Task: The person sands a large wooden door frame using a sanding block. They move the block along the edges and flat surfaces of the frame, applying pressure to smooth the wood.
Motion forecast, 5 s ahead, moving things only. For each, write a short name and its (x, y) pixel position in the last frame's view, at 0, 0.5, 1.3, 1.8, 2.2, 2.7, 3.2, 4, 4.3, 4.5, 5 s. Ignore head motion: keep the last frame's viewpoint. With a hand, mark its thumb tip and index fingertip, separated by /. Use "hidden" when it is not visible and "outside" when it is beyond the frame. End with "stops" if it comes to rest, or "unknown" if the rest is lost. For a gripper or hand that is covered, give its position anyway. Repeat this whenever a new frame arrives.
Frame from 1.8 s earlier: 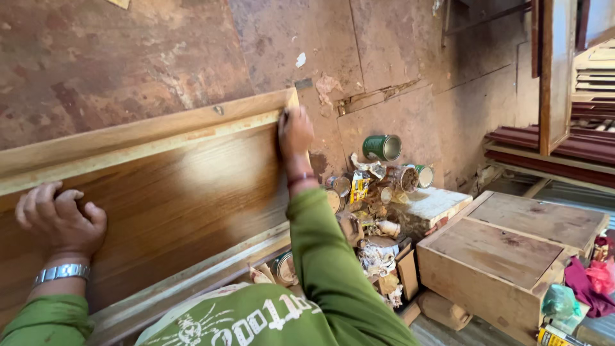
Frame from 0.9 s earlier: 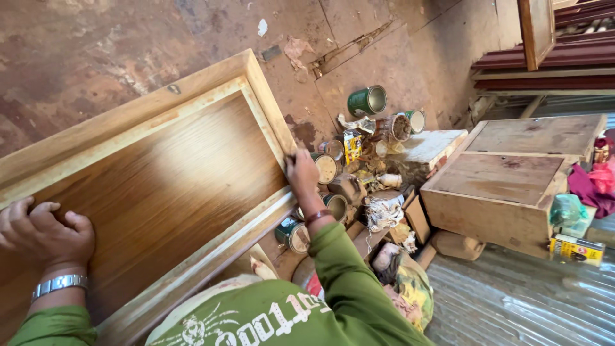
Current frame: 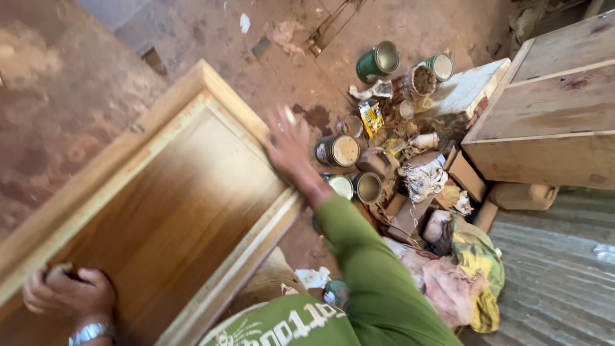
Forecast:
dark sanding block: (273, 140) (217, 83) (261, 131) (286, 152) (268, 130) (311, 170) (307, 167) (300, 162) (298, 168) stops
right hand: (262, 143)/(270, 114) (203, 86)/(215, 49) (245, 133)/(262, 100) (273, 152)/(286, 120) (258, 132)/(270, 107) (302, 176)/(313, 167) (295, 168)/(310, 160) (299, 173)/(310, 166) (289, 169)/(298, 165) (290, 167)/(299, 165) (286, 166)/(297, 161)

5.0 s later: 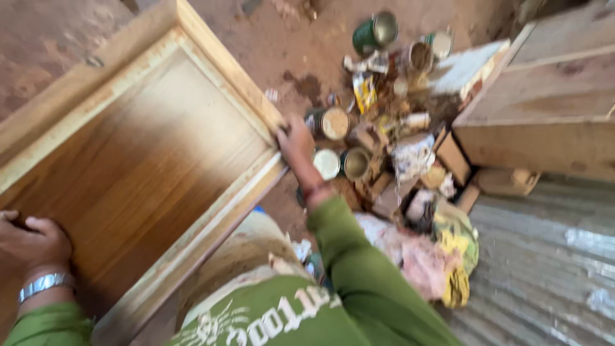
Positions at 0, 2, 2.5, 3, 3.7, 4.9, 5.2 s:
dark sanding block: (284, 129) (296, 129) (274, 130) (303, 157) (249, 186) (295, 136) (297, 137)
right hand: (268, 125)/(281, 121) (291, 132)/(293, 129) (282, 135)/(281, 133) (296, 155)/(299, 152) (304, 207)/(305, 201) (340, 193)/(340, 191) (341, 191)/(340, 189)

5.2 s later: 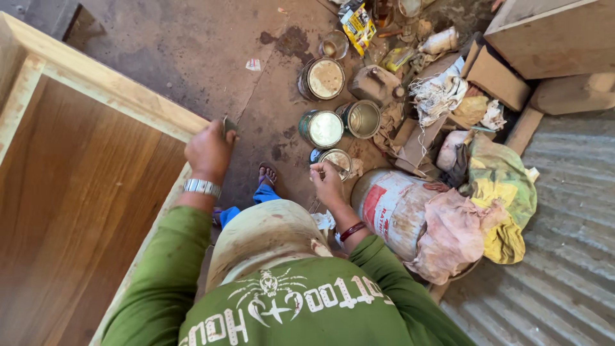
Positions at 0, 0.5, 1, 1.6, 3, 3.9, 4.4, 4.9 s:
dark sanding block: (230, 126) (199, 155) (203, 143) (177, 173) (196, 181) (191, 187) (203, 173) (210, 175)
left hand: (229, 141)/(217, 139) (209, 168)/(190, 167) (212, 148)/(192, 150) (183, 173)/(175, 179) (81, 298)/(50, 293) (74, 308)/(41, 302) (70, 309)/(35, 303) (74, 307)/(44, 304)
right hand: (310, 170)/(310, 167) (306, 165)/(307, 162) (289, 174)/(289, 170) (280, 187)/(279, 176) (190, 187)/(185, 185) (193, 202)/(180, 200) (194, 212)/(185, 210) (191, 225)/(185, 222)

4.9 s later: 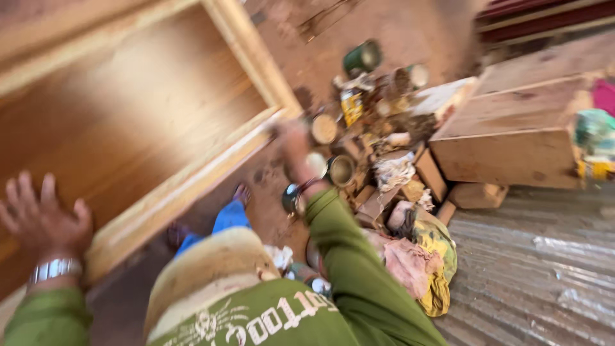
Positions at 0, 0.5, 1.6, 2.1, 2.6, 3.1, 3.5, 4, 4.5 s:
dark sanding block: (276, 130) (240, 152) (241, 149) (241, 147) (189, 185) (54, 286) (65, 269) (26, 303) (119, 247)
left hand: (82, 201)/(53, 182) (82, 203)/(52, 185) (51, 260)/(24, 253) (60, 263)/(35, 257) outside outside outside outside outside
right hand: (235, 168)/(230, 164) (241, 158)/(246, 145) (239, 156)/(232, 149) (234, 160)/(232, 152) (176, 189)/(178, 194) (67, 287)/(57, 274) (78, 271)/(73, 254) (37, 296)/(31, 280) (120, 248)/(106, 244)

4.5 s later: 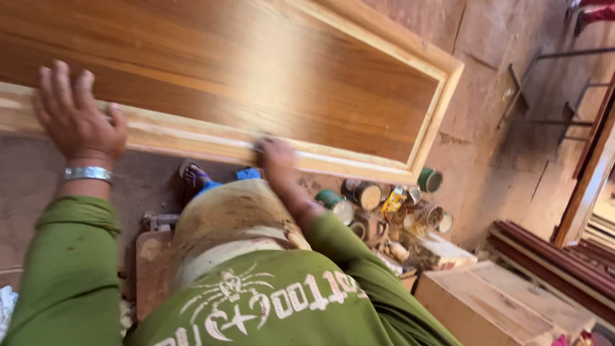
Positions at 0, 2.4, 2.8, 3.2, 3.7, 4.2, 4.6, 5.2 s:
dark sanding block: (260, 150) (352, 167) (428, 177) (332, 168) (41, 121) (181, 137) outside outside
right hand: (259, 151)/(257, 141) (377, 177)/(372, 173) (425, 180)/(428, 178) (340, 173)/(337, 166) (68, 130)/(47, 112) (188, 140)/(168, 132) outside outside

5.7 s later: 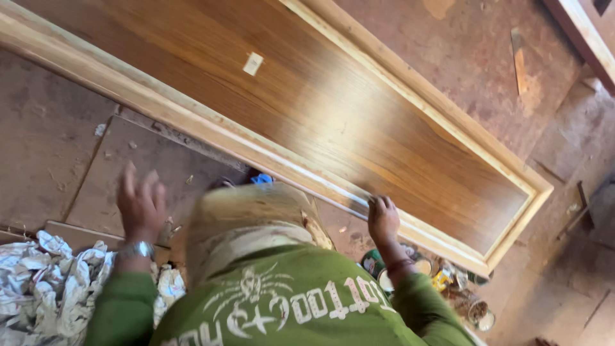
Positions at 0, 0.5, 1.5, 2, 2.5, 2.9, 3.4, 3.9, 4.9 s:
dark sanding block: (363, 205) (224, 133) (281, 169) (274, 164) (222, 144) (238, 147) (246, 143) (244, 143) (317, 180)
left hand: (164, 186)/(156, 175) (78, 61)/(70, 50) (80, 57)/(75, 55) unknown
right hand: (364, 203)/(363, 197) (223, 140)/(227, 125) (267, 181)/(284, 163) (242, 180)/(264, 159) (209, 148)/(215, 132) (262, 166)/(273, 157) (358, 190)/(372, 189) (361, 191)/(372, 188) (389, 201)/(404, 209)

